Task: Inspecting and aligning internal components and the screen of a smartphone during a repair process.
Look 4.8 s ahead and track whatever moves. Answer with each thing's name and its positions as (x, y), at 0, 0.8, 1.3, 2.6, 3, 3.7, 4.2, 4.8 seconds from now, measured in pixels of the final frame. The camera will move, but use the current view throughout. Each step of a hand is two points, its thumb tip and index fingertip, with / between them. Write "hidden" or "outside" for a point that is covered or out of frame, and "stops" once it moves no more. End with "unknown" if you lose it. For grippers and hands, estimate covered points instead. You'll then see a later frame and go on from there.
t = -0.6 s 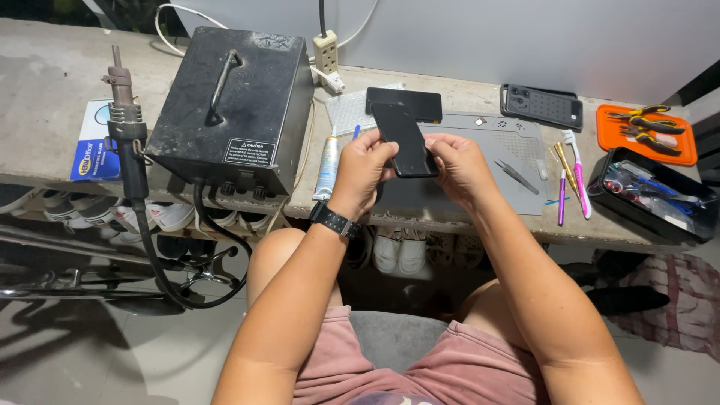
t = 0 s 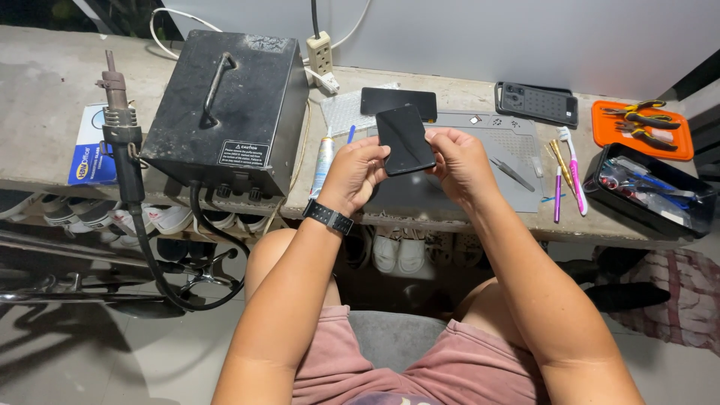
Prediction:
smartphone with exposed back: (405, 139) (394, 110) (384, 102) (344, 132) (357, 141) (367, 152) (367, 151) (364, 143)
left hand: (386, 150)/(387, 139) (392, 131)/(380, 109) (383, 131)/(367, 105) (340, 112)/(363, 115) (331, 113)/(380, 126) (348, 130)/(389, 143) (349, 127)/(392, 142) (368, 128)/(391, 128)
right hand: (429, 140)/(426, 137) (424, 146)/(423, 127) (416, 149)/(420, 121) (384, 168)/(377, 155) (408, 163)/(403, 172) (382, 165)/(383, 159) (379, 170)/(380, 167) (440, 128)/(428, 155)

